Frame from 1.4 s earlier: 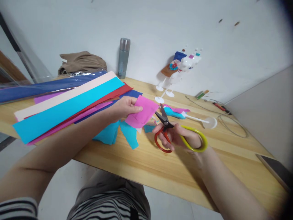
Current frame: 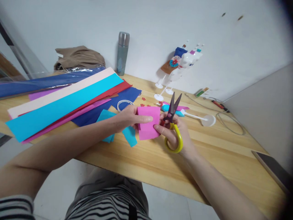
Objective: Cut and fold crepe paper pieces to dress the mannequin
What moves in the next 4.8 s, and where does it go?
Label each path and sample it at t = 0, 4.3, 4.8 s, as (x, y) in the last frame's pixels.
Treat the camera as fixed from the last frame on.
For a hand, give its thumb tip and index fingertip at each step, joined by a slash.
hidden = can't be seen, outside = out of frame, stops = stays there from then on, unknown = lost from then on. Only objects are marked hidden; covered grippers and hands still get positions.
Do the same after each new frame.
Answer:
red and yellow scissors: (170, 121) (159, 130) (160, 131)
magenta crepe paper piece: (149, 122) (148, 110) (148, 112)
left hand: (157, 124)/(151, 123) (151, 106)/(149, 110) (154, 110)/(151, 113)
right hand: (151, 128)/(160, 122) (157, 125)/(149, 129) (156, 124)/(149, 131)

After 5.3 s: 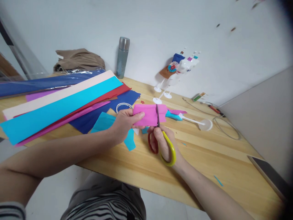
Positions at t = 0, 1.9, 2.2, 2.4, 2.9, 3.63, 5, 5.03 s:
red and yellow scissors: (159, 134) hidden (158, 132) (163, 130) (160, 145) (153, 156) stops
magenta crepe paper piece: (146, 116) (143, 111) (143, 111) (138, 103) (139, 106) (137, 103) (139, 105) (139, 105)
left hand: (151, 113)/(148, 116) (144, 110)/(143, 114) (146, 108)/(143, 114) (141, 100)/(140, 102) (143, 102)/(141, 105) (139, 101)/(138, 104) (140, 104)/(139, 107) (141, 104)/(139, 107)

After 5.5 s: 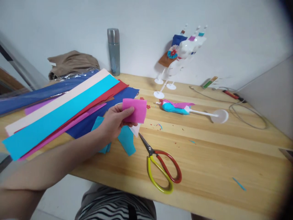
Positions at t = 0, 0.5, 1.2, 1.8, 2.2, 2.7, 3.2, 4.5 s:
magenta crepe paper piece: (135, 111) (142, 121) (150, 100) (147, 94) (145, 90) (147, 92) (147, 90) (145, 103)
left hand: (140, 108)/(135, 111) (146, 121)/(140, 124) (153, 98)/(145, 102) (150, 87)/(140, 96) (142, 79)/(138, 91) (148, 88)/(138, 93) (141, 83)/(140, 86) (145, 101)/(144, 105)

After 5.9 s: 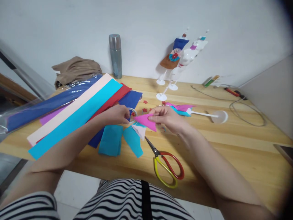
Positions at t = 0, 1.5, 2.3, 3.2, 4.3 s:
magenta crepe paper piece: (146, 120) (150, 114) (159, 107) (170, 108) (176, 110)
white tape roll: (130, 116) (129, 115) (138, 104) (140, 84) (156, 105)
pale pink folded paper triangle: (140, 131) (140, 131) (145, 118) (139, 103) (162, 125)
long turquoise paper scrap: (134, 141) (134, 141) (149, 109) (167, 123) (167, 123)
left hand: (128, 122)/(127, 122) (127, 119)/(127, 121) (134, 112)/(131, 112) (132, 97)/(132, 98) (145, 115)/(145, 111)
right hand: (145, 121)/(150, 121) (147, 116)/(147, 111) (153, 108)/(155, 111) (162, 107)/(162, 112) (169, 107)/(170, 114)

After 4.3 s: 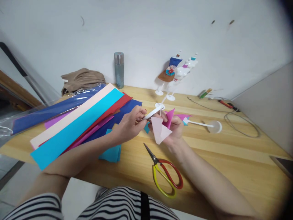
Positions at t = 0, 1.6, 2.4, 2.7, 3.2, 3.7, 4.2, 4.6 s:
magenta crepe paper piece: (170, 117) (152, 125) (153, 133) stops
white tape roll: (154, 112) (146, 107) (153, 113) (154, 114) (156, 115) stops
pale pink folded paper triangle: (160, 131) (149, 112) (150, 120) (152, 122) (152, 126) (147, 127) stops
left hand: (145, 122)/(145, 119) (138, 114)/(136, 117) (142, 117)/(138, 121) (141, 116)/(141, 118) (140, 117)/(140, 118) stops
right hand: (166, 115)/(167, 122) (154, 128)/(158, 129) (165, 106)/(159, 110) (161, 107)/(161, 117) (165, 105)/(164, 117) (165, 105)/(160, 118) (178, 100)/(166, 119) (167, 107)/(166, 121)

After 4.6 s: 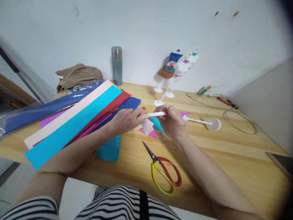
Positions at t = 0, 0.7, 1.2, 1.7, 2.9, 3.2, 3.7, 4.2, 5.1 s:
white tape roll: (155, 115) (160, 110) (160, 110) (157, 115) (156, 118) (152, 119) (150, 119) (152, 117) (147, 112)
pale pink folded paper triangle: (147, 126) (159, 122) (164, 120) (153, 127) (151, 129) (148, 130) (143, 130) (148, 128) (133, 124)
left hand: (139, 115)/(138, 118) (138, 119)/(149, 111) (135, 118)/(141, 114) (150, 117)/(150, 122) (144, 120)/(138, 118) (141, 122)/(143, 116) (135, 121)/(142, 121) (143, 120)/(143, 119) (136, 113)/(138, 112)
right hand: (167, 105)/(166, 119) (169, 101)/(172, 114) (178, 99)/(173, 113) (168, 106)/(165, 120) (172, 109)/(166, 123) (165, 111)/(162, 126) (161, 112)/(159, 125) (167, 107)/(158, 118) (161, 113)/(154, 111)

